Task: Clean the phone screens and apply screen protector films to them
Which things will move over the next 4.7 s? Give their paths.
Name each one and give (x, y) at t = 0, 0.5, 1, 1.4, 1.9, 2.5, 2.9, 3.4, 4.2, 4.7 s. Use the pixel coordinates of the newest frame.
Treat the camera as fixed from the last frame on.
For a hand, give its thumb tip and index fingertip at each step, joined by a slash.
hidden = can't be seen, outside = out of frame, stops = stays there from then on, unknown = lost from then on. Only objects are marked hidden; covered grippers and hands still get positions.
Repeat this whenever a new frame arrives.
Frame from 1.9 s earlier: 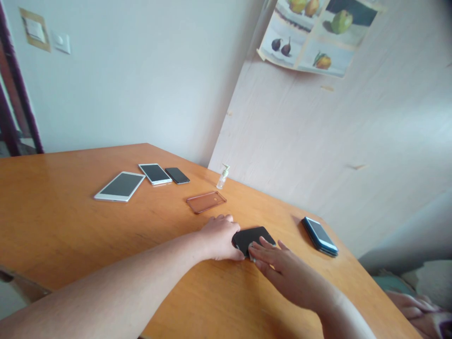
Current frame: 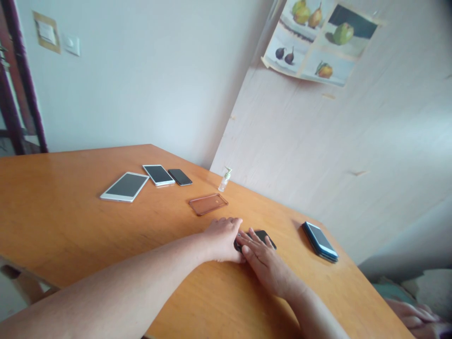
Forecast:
left hand: (245, 258)/(243, 225) (245, 261)/(243, 225) (245, 261)/(243, 228) (244, 262)/(243, 231) (245, 262)/(240, 240) (244, 262)/(239, 241) (245, 262)/(240, 241) (245, 262)/(240, 242) (243, 258)/(243, 219) (243, 257)/(243, 221)
right hand: (246, 248)/(236, 237) (249, 251)/(242, 236) (252, 258)/(243, 240) (266, 255)/(260, 241) (273, 253)/(266, 246) (266, 259)/(256, 251) (276, 251)/(269, 250) (271, 247)/(265, 239) (246, 247)/(236, 235) (249, 248)/(241, 234)

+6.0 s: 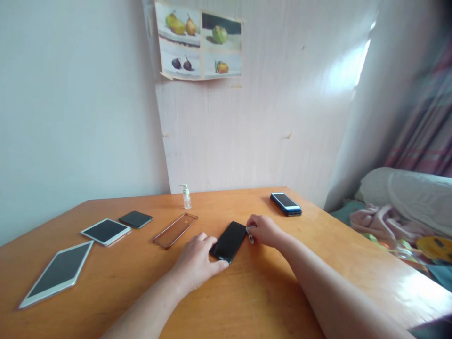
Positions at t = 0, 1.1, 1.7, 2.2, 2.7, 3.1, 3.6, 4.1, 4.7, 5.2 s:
black smartphone: (230, 242) (233, 242) (233, 242) (233, 242) (236, 242) (242, 242) stops
small white cleaning wipe: (250, 234) (222, 235) (221, 240) (214, 241) (212, 240) (221, 232) (232, 235) (230, 242) (231, 235) (234, 233)
left hand: (226, 264)/(220, 250) (220, 234)/(220, 243) (220, 237)/(223, 233) (216, 241)/(216, 243) (214, 237)/(214, 238) (226, 228)/(223, 228) (234, 237)/(237, 236) (243, 262)/(235, 243) (246, 255)/(235, 237) (251, 252)/(239, 235)
right hand: (252, 231)/(249, 230) (230, 231)/(232, 233) (221, 245)/(223, 246) (241, 226)/(243, 213) (239, 260)/(234, 219) (240, 224)/(237, 224) stops

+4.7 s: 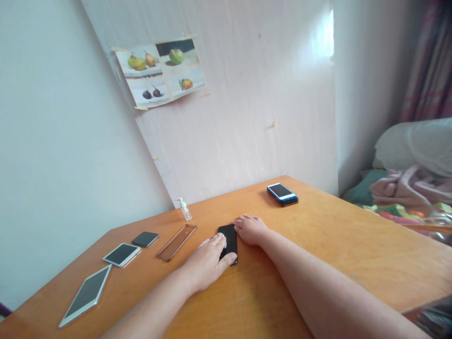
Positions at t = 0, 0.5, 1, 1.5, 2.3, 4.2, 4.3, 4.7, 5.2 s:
small white cleaning wipe: (222, 239) (225, 236) (224, 241) (227, 237) (226, 252) (222, 261) (223, 257) (232, 226) (222, 256)
left hand: (236, 256)/(229, 240) (240, 252)/(233, 237) (239, 264)/(233, 243) (239, 249)/(235, 236) (245, 281)/(239, 251) (235, 294)/(233, 258) (236, 289)/(234, 256) (247, 239)/(238, 223) (235, 287)/(233, 254)
right hand: (235, 226)/(232, 226) (237, 227)/(231, 226) (239, 228)/(232, 225) (240, 229)/(231, 225) (241, 230)/(231, 226) (244, 227)/(236, 218) stops

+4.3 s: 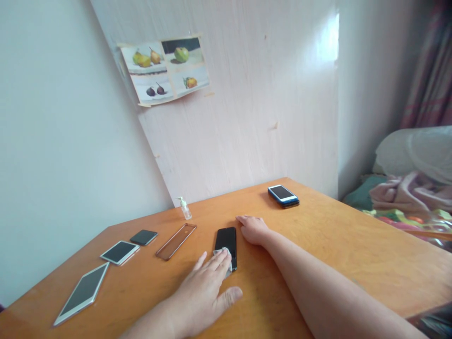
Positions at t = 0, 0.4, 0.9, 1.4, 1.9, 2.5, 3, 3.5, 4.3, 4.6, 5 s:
small white cleaning wipe: (224, 258) (233, 226) (223, 257) (224, 239) (221, 247) (217, 268) (221, 237) (226, 272) (226, 258) (230, 260) (224, 236)
left hand: (237, 290)/(234, 257) (248, 240)/(239, 224) (235, 289)/(233, 255) (240, 257)/(231, 236) (235, 269)/(228, 244) (231, 301)/(225, 262) (237, 248)/(227, 233) (244, 322)/(237, 269) (245, 297)/(239, 256) (249, 299)/(242, 258) (246, 251)/(234, 234)

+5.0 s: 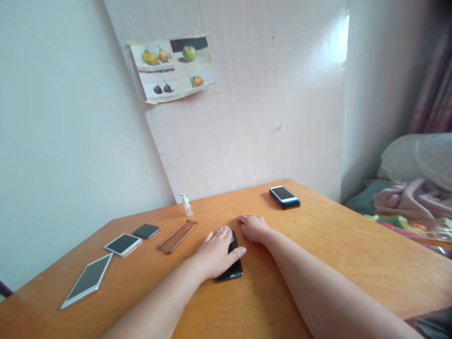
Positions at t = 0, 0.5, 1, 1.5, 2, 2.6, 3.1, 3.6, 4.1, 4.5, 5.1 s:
black smartphone: (228, 254) (228, 254) (228, 254) (228, 254) (218, 252) (221, 261) (215, 254) (210, 256) stops
small white cleaning wipe: (225, 233) (233, 250) (227, 242) (224, 252) (209, 253) (205, 251) (200, 244) (208, 245) (209, 249) (210, 245) (206, 242)
left hand: (246, 248)/(235, 231) (252, 281)/(243, 247) (248, 268)/(236, 240) (229, 275)/(237, 252) (210, 268)/(221, 254) (202, 253)/(209, 255) (201, 239)/(202, 236) (204, 238)/(206, 236) (203, 233)/(207, 242) (206, 239)/(208, 241) (204, 235)/(207, 239)
right hand: (245, 226)/(237, 221) (245, 226)/(237, 221) (246, 226)/(236, 220) (242, 225)/(235, 216) (237, 229)/(232, 221) (233, 245)/(230, 224) (228, 263)/(226, 232) (211, 247)/(213, 246) (212, 246)/(216, 248) (217, 248)/(217, 247) (207, 241)/(212, 246)

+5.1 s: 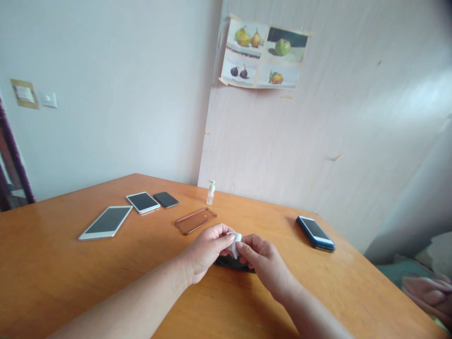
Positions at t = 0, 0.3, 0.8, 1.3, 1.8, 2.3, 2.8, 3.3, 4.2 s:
black smartphone: (236, 260) (236, 260) (236, 260) (236, 260) (241, 258) (247, 255) (245, 256) (245, 257) (241, 258)
small white cleaning wipe: (235, 244) (238, 249) (239, 247) (240, 240) (266, 233) (266, 234) (262, 243) (265, 241) (248, 245)
left hand: (238, 236)/(236, 240) (239, 239)/(239, 235) (241, 240)/(236, 243) (239, 239)/(238, 244) (221, 268)/(228, 246) (239, 274)/(236, 248) (235, 278)/(227, 255) stops
right hand: (239, 244)/(238, 251) (244, 245)/(245, 253) (247, 241)/(250, 243) (242, 245)/(242, 245) (266, 229)/(266, 232) (267, 230)/(264, 232) (266, 241)/(264, 239) (264, 240)/(261, 245) (249, 250)/(245, 254)

